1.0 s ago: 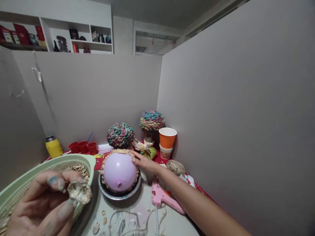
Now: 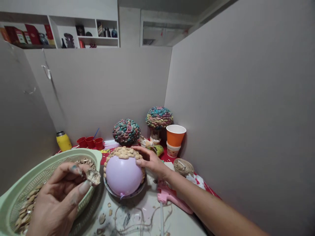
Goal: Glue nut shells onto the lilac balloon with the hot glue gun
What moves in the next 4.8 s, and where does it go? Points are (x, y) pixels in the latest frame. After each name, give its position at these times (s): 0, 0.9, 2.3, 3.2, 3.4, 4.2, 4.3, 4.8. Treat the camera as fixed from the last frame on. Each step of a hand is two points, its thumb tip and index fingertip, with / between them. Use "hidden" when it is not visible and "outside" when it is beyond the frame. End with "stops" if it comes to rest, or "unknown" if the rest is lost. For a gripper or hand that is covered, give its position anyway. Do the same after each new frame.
lilac balloon partly covered with nut shells: (124, 172) (126, 170) (130, 169) (128, 170) (127, 170) (121, 173) stops
nut shell: (94, 177) (111, 167) hidden (122, 167) stops
left hand: (89, 182)/(77, 174) (109, 172)/(108, 171) (119, 171)/(125, 170) (116, 166)/(119, 167) (113, 156)/(114, 155) (124, 151)/(127, 149) (124, 152)/(127, 149) (124, 152)/(129, 151)
right hand: (136, 163)/(132, 148) (131, 164)/(129, 151) (133, 162)/(130, 151) (133, 163)/(131, 152) (133, 163)/(130, 152) (125, 170)/(120, 169) stops

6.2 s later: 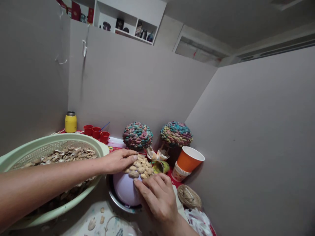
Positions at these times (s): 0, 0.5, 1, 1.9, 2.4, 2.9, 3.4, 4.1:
left hand: (138, 158)/(141, 157) (138, 158)/(140, 156) (138, 158)/(141, 158) (138, 158)/(141, 157) (138, 158)/(141, 158) (138, 158)/(141, 158) (139, 158)/(142, 159) (148, 152)/(141, 141)
right hand: (142, 187)/(135, 182) (141, 188)/(137, 185) (138, 179)/(132, 175) (139, 181)/(133, 179) (142, 190)/(136, 186) (143, 187)/(136, 181) (141, 181)/(133, 177) (176, 207)/(174, 201)

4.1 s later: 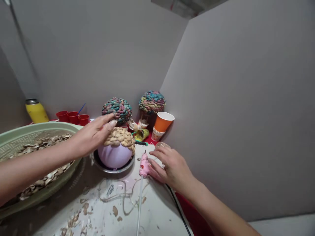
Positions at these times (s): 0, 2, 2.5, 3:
pink hot glue gun: (144, 166) (163, 171) (163, 171) (159, 172)
right hand: (150, 158)/(149, 155) (164, 180)/(164, 172) (164, 179)/(163, 175) (159, 180)/(160, 176)

